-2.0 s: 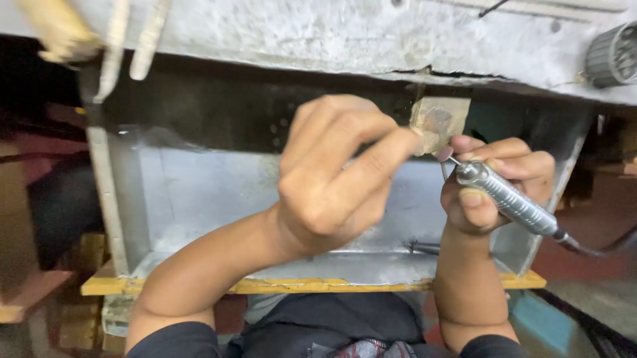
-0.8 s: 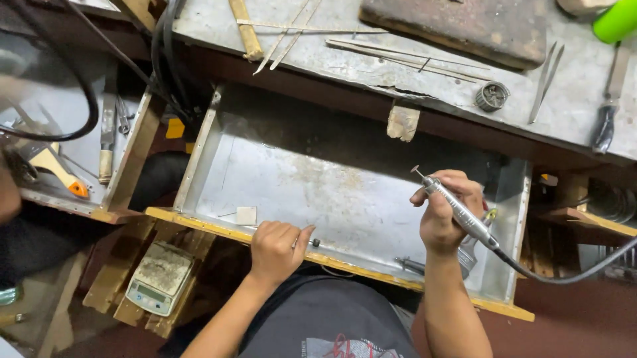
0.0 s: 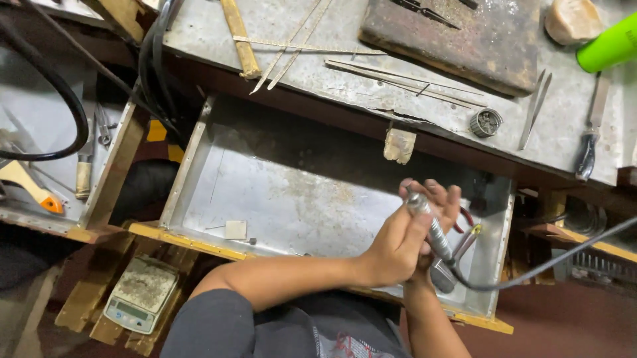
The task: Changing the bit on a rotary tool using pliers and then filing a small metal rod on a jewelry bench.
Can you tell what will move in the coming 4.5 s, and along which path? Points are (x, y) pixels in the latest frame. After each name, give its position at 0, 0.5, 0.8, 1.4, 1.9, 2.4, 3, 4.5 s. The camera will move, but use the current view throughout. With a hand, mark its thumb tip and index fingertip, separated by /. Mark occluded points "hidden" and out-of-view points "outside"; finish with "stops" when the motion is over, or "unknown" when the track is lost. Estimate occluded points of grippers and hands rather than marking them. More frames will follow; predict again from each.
silver rotary tool handpiece: (431, 227) (409, 168) (405, 154) (404, 147) (417, 157) (435, 183) (433, 191) (437, 228)
pink grinding disc bit: (410, 189) (407, 132) (400, 128) (402, 127) (418, 152) (434, 181) (434, 190) (408, 188)
black-handled chuck key: (400, 277) (399, 269) (397, 266) (400, 273) (420, 247) (483, 232) (480, 231) (467, 251)
left hand: (425, 215)/(434, 222) (394, 160)/(434, 165) (393, 151)/(430, 141) (394, 147)/(409, 130) (409, 165)/(420, 151) (428, 186)/(437, 181) (427, 197)/(444, 185) (403, 187)/(405, 187)
right hand: (423, 242)/(454, 192) (400, 274)/(404, 272) (399, 273)/(399, 266) (397, 272)/(405, 275) (409, 248)/(411, 245) (464, 218)/(481, 218) (457, 217)/(479, 216) (427, 238)/(449, 250)

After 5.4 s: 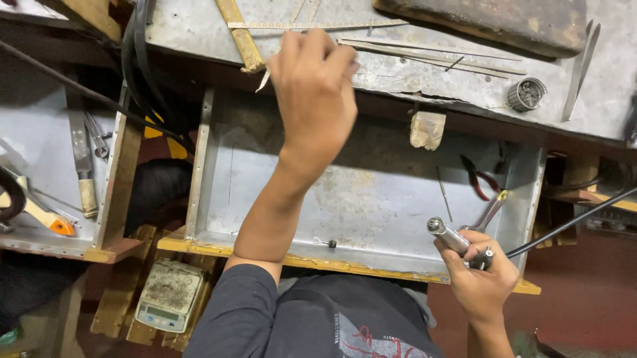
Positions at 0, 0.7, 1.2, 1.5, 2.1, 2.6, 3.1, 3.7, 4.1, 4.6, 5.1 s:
silver rotary tool handpiece: (453, 239) (511, 212) (516, 211) (511, 211) (509, 207) (508, 199) (508, 210) (505, 209) (507, 205) stops
black-handled chuck key: (481, 261) (592, 263) (567, 260) (572, 259) (553, 243) (542, 235) (546, 240) (563, 259) (554, 251) (553, 242) (559, 245)
left hand: (348, 61)/(348, 62) (509, 223)/(539, 199) (509, 221)/(532, 204) (508, 222)/(527, 203) (505, 216)/(524, 199) (507, 212)/(521, 191) (505, 227)/(526, 203) (505, 228)/(524, 204) (504, 222)/(516, 193) stops
right hand: (446, 242)/(466, 263) (584, 274)/(614, 264) (549, 254)/(562, 254) (549, 244)/(558, 246) (549, 250)/(565, 230) (554, 256)/(561, 234) (582, 249)/(569, 231) (530, 253)/(577, 240) (537, 250)/(564, 244) (545, 246)/(564, 243) (546, 245)/(564, 229)

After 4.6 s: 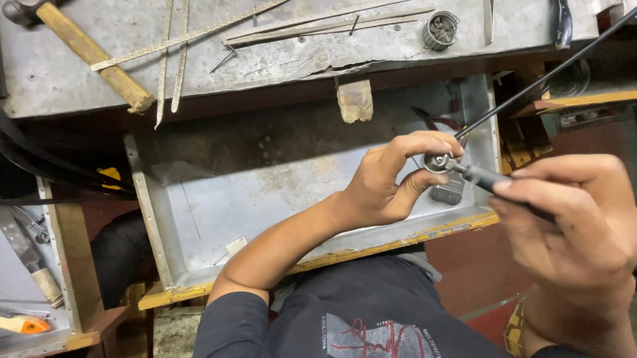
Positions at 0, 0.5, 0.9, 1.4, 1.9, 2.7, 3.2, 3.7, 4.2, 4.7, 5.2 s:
silver rotary tool handpiece: (439, 161) (438, 159) (441, 163) (432, 202) (381, 228) (436, 195) (442, 188) (441, 188) (440, 180) (444, 175) (446, 175)
black-handled chuck key: (495, 185) (502, 185) (569, 167) (463, 212) (403, 235) (466, 209) (479, 205) (479, 204) (477, 196) (486, 193) (487, 192)
small thin burr bit: hidden hidden hidden hidden hidden (408, 139) (424, 170) (423, 170) (423, 161) (426, 154) (427, 153)
left hand: (443, 178)/(444, 148) (444, 174)/(448, 148) (445, 177)/(450, 153) (332, 91)/(355, 96) (234, 76)/(257, 85) (404, 130)/(399, 131) (417, 162)/(420, 167) (418, 157)/(422, 164) (419, 154)/(421, 159) (418, 156)/(424, 149) (418, 155)/(426, 144)
right hand: (489, 190)/(505, 182) (490, 190)/(503, 167) (565, 174)/(549, 168) (421, 204)/(449, 213) (390, 226)/(399, 229) (419, 201)/(453, 207) (421, 195)/(464, 203) (423, 195)/(462, 201) (422, 186)/(462, 197) (427, 186)/(469, 194) (428, 187)/(471, 193)

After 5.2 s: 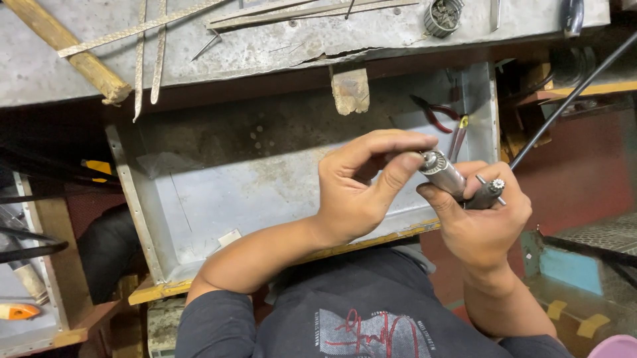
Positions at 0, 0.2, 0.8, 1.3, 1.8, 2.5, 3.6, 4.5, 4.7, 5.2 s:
silver rotary tool handpiece: (444, 174) (439, 173) (413, 163) (406, 156) (408, 151) (405, 148) (403, 148) (415, 160) (420, 158) (479, 231)
black-handled chuck key: (486, 194) (483, 193) (487, 165) (464, 161) (462, 156) (465, 162) (465, 161) (477, 172) (499, 182) hidden
small thin burr bit: (425, 155) (420, 157) (395, 152) (397, 151) hidden hidden (400, 147) hidden hidden hidden
left hand: (415, 158)/(424, 146) (429, 175)/(433, 148) (402, 167)/(407, 142) (407, 161)/(414, 139) (395, 156)/(402, 145) (396, 154)/(401, 149) (412, 163)/(396, 137) (414, 160)/(419, 157) (424, 163)/(431, 147) (483, 249)/(495, 203)
right hand: (425, 186)/(469, 194) (424, 188)/(466, 198) (452, 168)/(458, 156) (444, 181)/(459, 146) (442, 177)/(460, 146) (453, 189)/(466, 153) (449, 180)/(474, 158) (452, 182)/(474, 177) (474, 188)/(499, 174) (457, 210)/(430, 179)

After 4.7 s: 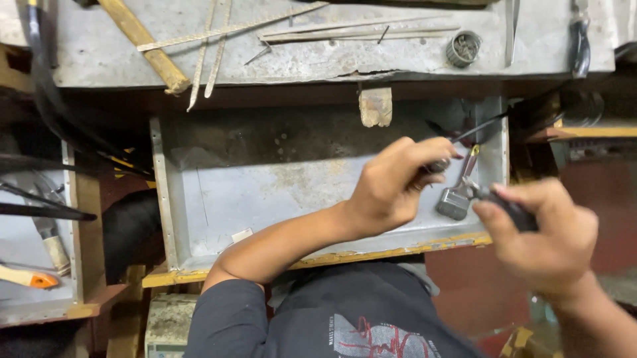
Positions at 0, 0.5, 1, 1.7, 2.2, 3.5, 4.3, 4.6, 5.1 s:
silver rotary tool handpiece: (436, 164) (486, 229) (474, 251) (476, 210) (439, 155) (398, 134) stops
black-handled chuck key: (506, 207) hidden hidden (411, 219) stops
small thin burr bit: hidden hidden (459, 260) (426, 204) (390, 128) (365, 109) stops
long patterned metal strip: (234, 29) (234, 29) (229, 35) outside (309, 152) (307, 144) stops
left hand: (439, 170)/(447, 154) (489, 247)/(502, 205) outside/(292, 10) outside (352, 122)/(357, 117) (343, 131)/(351, 111) (335, 132)/(349, 114) stops
right hand: (482, 203)/(506, 191) (465, 222)/(441, 193) (489, 248)/(471, 245) (467, 217)/(459, 207) (399, 149)/(417, 133) (370, 128)/(392, 114) stops

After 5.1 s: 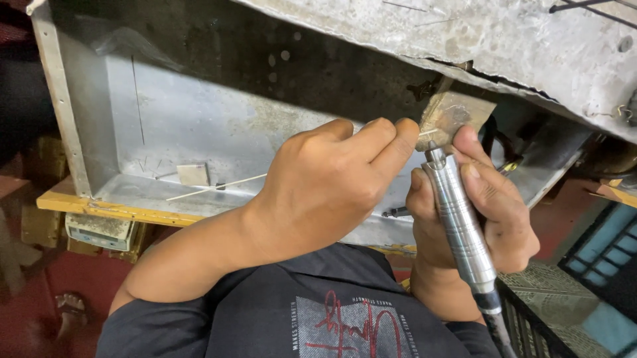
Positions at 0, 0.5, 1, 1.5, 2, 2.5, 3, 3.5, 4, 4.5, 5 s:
silver rotary tool handpiece: (459, 219) (459, 221) (458, 221) (462, 222) (460, 220) (460, 220) (460, 219) (459, 219) (461, 219) (461, 218) (476, 223)
left hand: (367, 141)/(401, 128) (359, 156)/(401, 130) (367, 141)/(400, 130) (359, 151)/(400, 131) (368, 136)/(399, 130) (369, 139)/(400, 131) (360, 145)/(401, 131) (369, 134)/(399, 130) (363, 147)/(402, 130) (365, 137)/(400, 128) (362, 149)/(400, 132)
right hand: (415, 181)/(471, 179) (416, 182)/(469, 183) (415, 182)/(469, 182) (421, 183)/(470, 181) (420, 180)/(472, 181) (417, 178)/(472, 181) (420, 178)/(471, 180) (417, 177)/(470, 181) (418, 180)/(474, 184) (417, 175)/(472, 179) (433, 187)/(485, 191)

